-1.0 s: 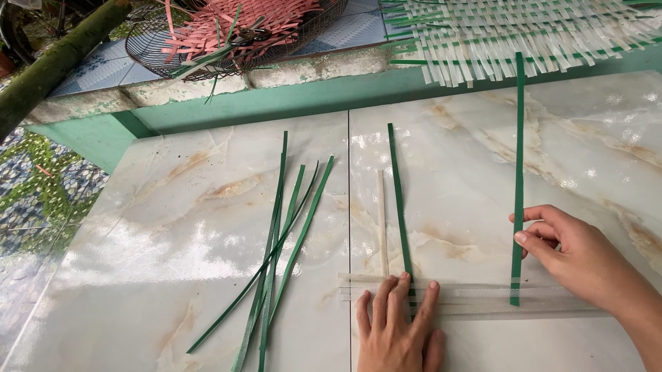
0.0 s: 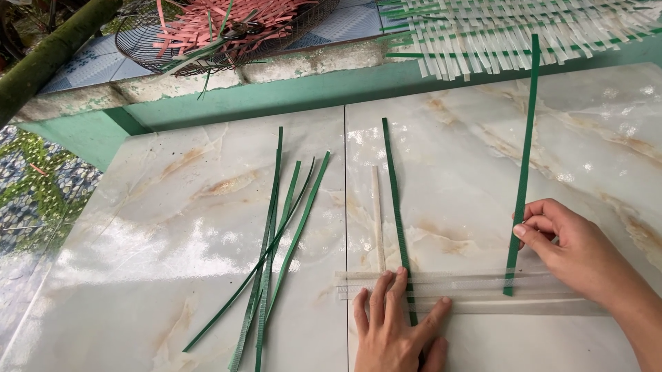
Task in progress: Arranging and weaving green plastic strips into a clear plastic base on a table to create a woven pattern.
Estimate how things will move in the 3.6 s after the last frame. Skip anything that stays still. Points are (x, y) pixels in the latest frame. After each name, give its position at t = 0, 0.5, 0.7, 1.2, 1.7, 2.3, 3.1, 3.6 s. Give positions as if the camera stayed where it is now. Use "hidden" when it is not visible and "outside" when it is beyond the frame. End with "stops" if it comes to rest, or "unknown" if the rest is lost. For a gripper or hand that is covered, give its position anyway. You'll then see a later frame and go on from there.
long green plastic strip: (525, 165) (523, 166) (525, 165) (528, 151) (532, 148) (519, 150) (526, 150) (510, 172)

